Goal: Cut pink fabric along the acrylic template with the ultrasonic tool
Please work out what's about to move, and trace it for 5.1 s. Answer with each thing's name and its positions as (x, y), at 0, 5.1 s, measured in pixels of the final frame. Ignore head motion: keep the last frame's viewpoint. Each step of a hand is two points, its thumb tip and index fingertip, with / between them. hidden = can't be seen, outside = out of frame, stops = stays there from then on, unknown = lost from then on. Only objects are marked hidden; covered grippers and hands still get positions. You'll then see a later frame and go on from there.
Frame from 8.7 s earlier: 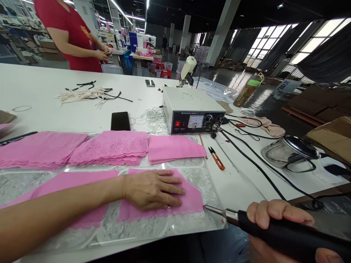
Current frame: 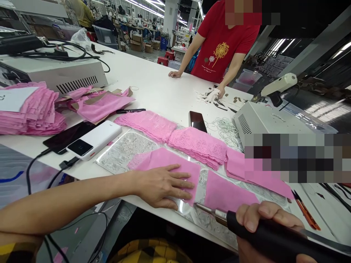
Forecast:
black handheld ultrasonic tool: (280, 240) (185, 185)
left hand: (178, 211)/(192, 201) (122, 166)/(143, 167)
right hand: (310, 255)/(276, 222) (195, 180)/(187, 171)

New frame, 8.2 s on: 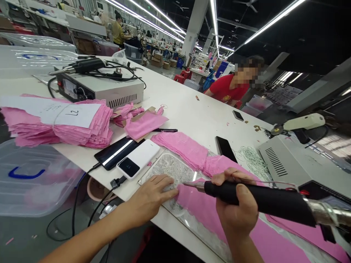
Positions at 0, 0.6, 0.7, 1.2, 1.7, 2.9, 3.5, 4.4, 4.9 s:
black handheld ultrasonic tool: (263, 200) (281, 193) (281, 193) (277, 191) (273, 194) (260, 190) outside outside outside
left hand: (153, 194)/(178, 192) (174, 207)/(186, 199) (175, 207)/(186, 199) (174, 208)/(185, 198) (173, 211)/(183, 199) (172, 207)/(186, 198) (188, 203)/(201, 197) (199, 196)/(208, 187) (198, 195)/(207, 186)
right hand: (240, 184)/(236, 178) (259, 177)/(254, 173) (259, 177)/(254, 173) (253, 175)/(251, 175) (249, 180)/(245, 176) (239, 177)/(236, 175) (350, 234)/(337, 223) (342, 225)/(330, 216) (337, 224)/(327, 214)

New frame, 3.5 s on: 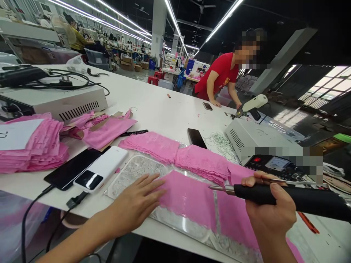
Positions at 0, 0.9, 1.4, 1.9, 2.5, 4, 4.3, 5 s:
black handheld ultrasonic tool: (291, 199) (291, 192) (284, 190) (287, 193) (287, 192) (270, 189) (267, 188) (260, 183)
left hand: (156, 201)/(168, 191) (171, 191)/(179, 180) (170, 190)/(178, 179) (171, 190)/(179, 179) (170, 190)/(179, 179) (172, 194)/(177, 180) stops
right hand: (270, 184)/(264, 179) (267, 179)/(262, 175) (264, 180)/(259, 174) (263, 182)/(260, 175) (262, 180)/(259, 174) (248, 177)/(246, 172) (247, 176)/(245, 172) (239, 172)/(237, 168)

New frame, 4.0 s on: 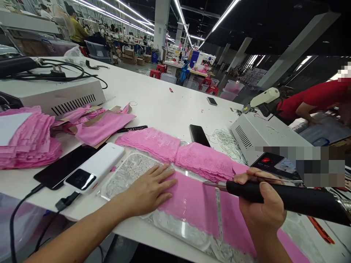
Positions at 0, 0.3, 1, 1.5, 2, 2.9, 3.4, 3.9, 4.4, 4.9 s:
black handheld ultrasonic tool: (286, 199) (283, 198) (274, 191) (270, 185) (249, 177) (332, 216) (338, 223) (329, 220) (327, 219) (332, 230)
left hand: (171, 195)/(177, 181) (171, 196)/(177, 181) (172, 196)/(178, 182) (172, 196)/(178, 182) (173, 197)/(178, 183) (192, 216)/(197, 206) (226, 251)/(230, 225) (226, 253)/(230, 226) (228, 256)/(230, 227) outside/(230, 252)
right hand: (259, 183)/(257, 177) (258, 182)/(256, 176) (248, 177)/(246, 172) (243, 172)/(241, 169) (227, 167)/(225, 163) (295, 199)/(286, 190) (300, 204)/(292, 194) (293, 203)/(286, 193) (287, 200)/(280, 196) (312, 217)/(293, 205)

